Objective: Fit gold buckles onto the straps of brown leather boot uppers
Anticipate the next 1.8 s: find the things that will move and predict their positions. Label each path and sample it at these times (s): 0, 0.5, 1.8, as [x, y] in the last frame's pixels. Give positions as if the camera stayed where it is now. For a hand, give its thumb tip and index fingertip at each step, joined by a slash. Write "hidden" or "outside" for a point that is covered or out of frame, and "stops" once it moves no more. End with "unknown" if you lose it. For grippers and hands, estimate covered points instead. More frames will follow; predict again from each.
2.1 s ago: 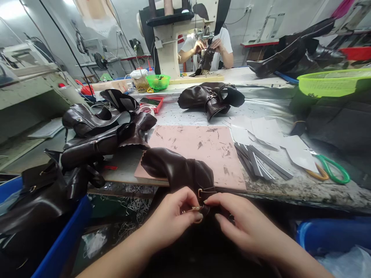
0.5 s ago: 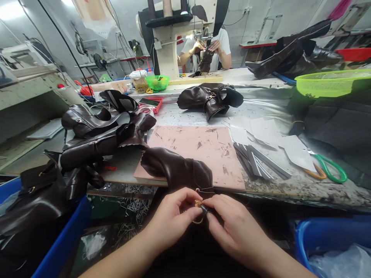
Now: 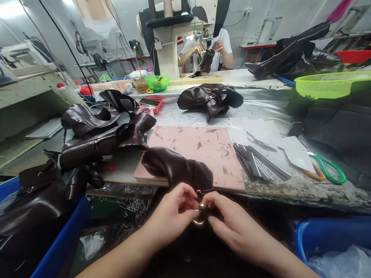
left hand: [197, 212]/[196, 200] [196, 208]/[205, 206] [191, 187]/[190, 195]
right hand: [214, 218]/[203, 213] [212, 218]/[203, 211] [205, 206]/[208, 222]

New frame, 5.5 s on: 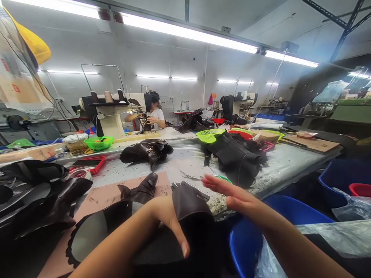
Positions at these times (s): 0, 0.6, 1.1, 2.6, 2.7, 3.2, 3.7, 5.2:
black fabric boot lining: [188, 228] [203, 239] [194, 223] [195, 223] [198, 223] [199, 214] [219, 193] [189, 233]
left hand: [191, 201]/[191, 186] [203, 222]/[212, 188] [187, 177]/[185, 174] [185, 182]/[183, 178] [188, 185]/[183, 177] [192, 205]/[193, 195] [148, 247]/[154, 227] unknown
right hand: [226, 198]/[207, 178] [205, 191]/[202, 187] [218, 192]/[211, 189] [202, 176]/[203, 171] [201, 178]/[201, 162] [208, 171]/[208, 167] [230, 160]/[229, 158] [178, 212]/[177, 215]

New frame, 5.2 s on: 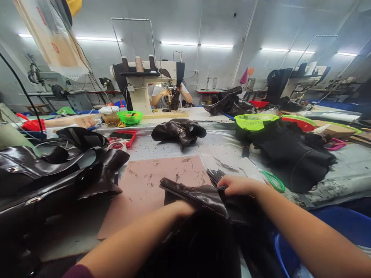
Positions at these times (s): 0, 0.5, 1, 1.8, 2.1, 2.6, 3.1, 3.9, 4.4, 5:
brown leather boot upper: hidden [200, 210] [189, 219] [211, 180] [179, 202] [174, 216] [182, 194] [191, 194] [188, 207] [181, 216]
black fabric boot lining: [249, 228] [257, 245] hidden hidden hidden hidden hidden hidden hidden hidden
right hand: [224, 199]/[222, 201] [217, 192]/[211, 183] [205, 202]/[193, 194] unknown

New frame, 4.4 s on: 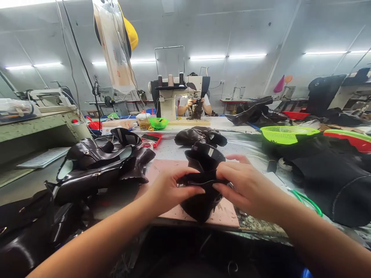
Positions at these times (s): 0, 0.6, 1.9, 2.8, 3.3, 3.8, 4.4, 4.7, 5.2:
brown leather boot upper: [203, 185] [198, 190] [206, 201] [210, 223] [207, 227] [210, 226] [223, 222] [235, 224] [236, 220]
gold buckle: hidden hidden hidden [219, 248] [207, 247] [196, 237] [194, 215] hidden hidden
left hand: [203, 195]/[204, 178] [197, 180]/[195, 181] [198, 191]/[199, 197] [183, 211]/[205, 209] [193, 210]/[209, 209] [212, 199]/[213, 200] [217, 191]/[224, 194] [227, 195]/[227, 193] [215, 192]/[218, 193]
right hand: [217, 182]/[223, 188] [213, 178]/[217, 185] [216, 194]/[231, 199] [218, 205]/[228, 209] [221, 198]/[229, 206] unknown

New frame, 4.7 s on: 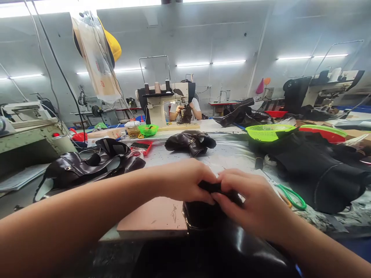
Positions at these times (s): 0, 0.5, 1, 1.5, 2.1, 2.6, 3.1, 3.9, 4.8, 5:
brown leather boot upper: [217, 232] [221, 226] [212, 239] [190, 224] [179, 229] [181, 238] [185, 244] [182, 248] [195, 208] [194, 208]
left hand: [210, 202]/[210, 199] [199, 199]/[203, 200] [201, 214]/[200, 211] [191, 263]/[201, 262] [181, 242]/[188, 253] [184, 241]/[197, 228] [187, 245]/[197, 236] outside [168, 221]/[170, 215] [167, 223]/[171, 215]
right hand: [219, 192]/[225, 198] [209, 201]/[204, 200] [211, 210]/[214, 207] [226, 253]/[218, 262] [191, 238]/[196, 231] [201, 243]/[203, 248] [199, 248]/[201, 249] [207, 269]/outside unknown

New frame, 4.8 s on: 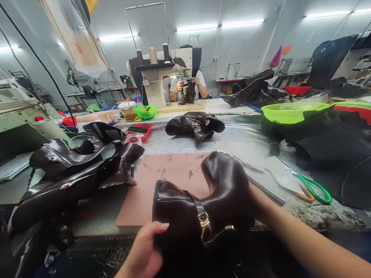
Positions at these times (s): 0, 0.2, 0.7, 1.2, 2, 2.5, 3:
brown leather boot upper: [203, 210] [202, 209] [189, 205] [194, 222] [196, 249] [195, 195] [202, 168]
gold buckle: [205, 226] [204, 225] [187, 200] [187, 210] [182, 219] [188, 183] [189, 156]
left hand: [170, 226]/[173, 219] [169, 228]/[174, 220] [165, 224]/[177, 223] [150, 224]/[169, 221] [151, 255]/[171, 264] [159, 192]/[173, 193] [204, 191]/[205, 190]

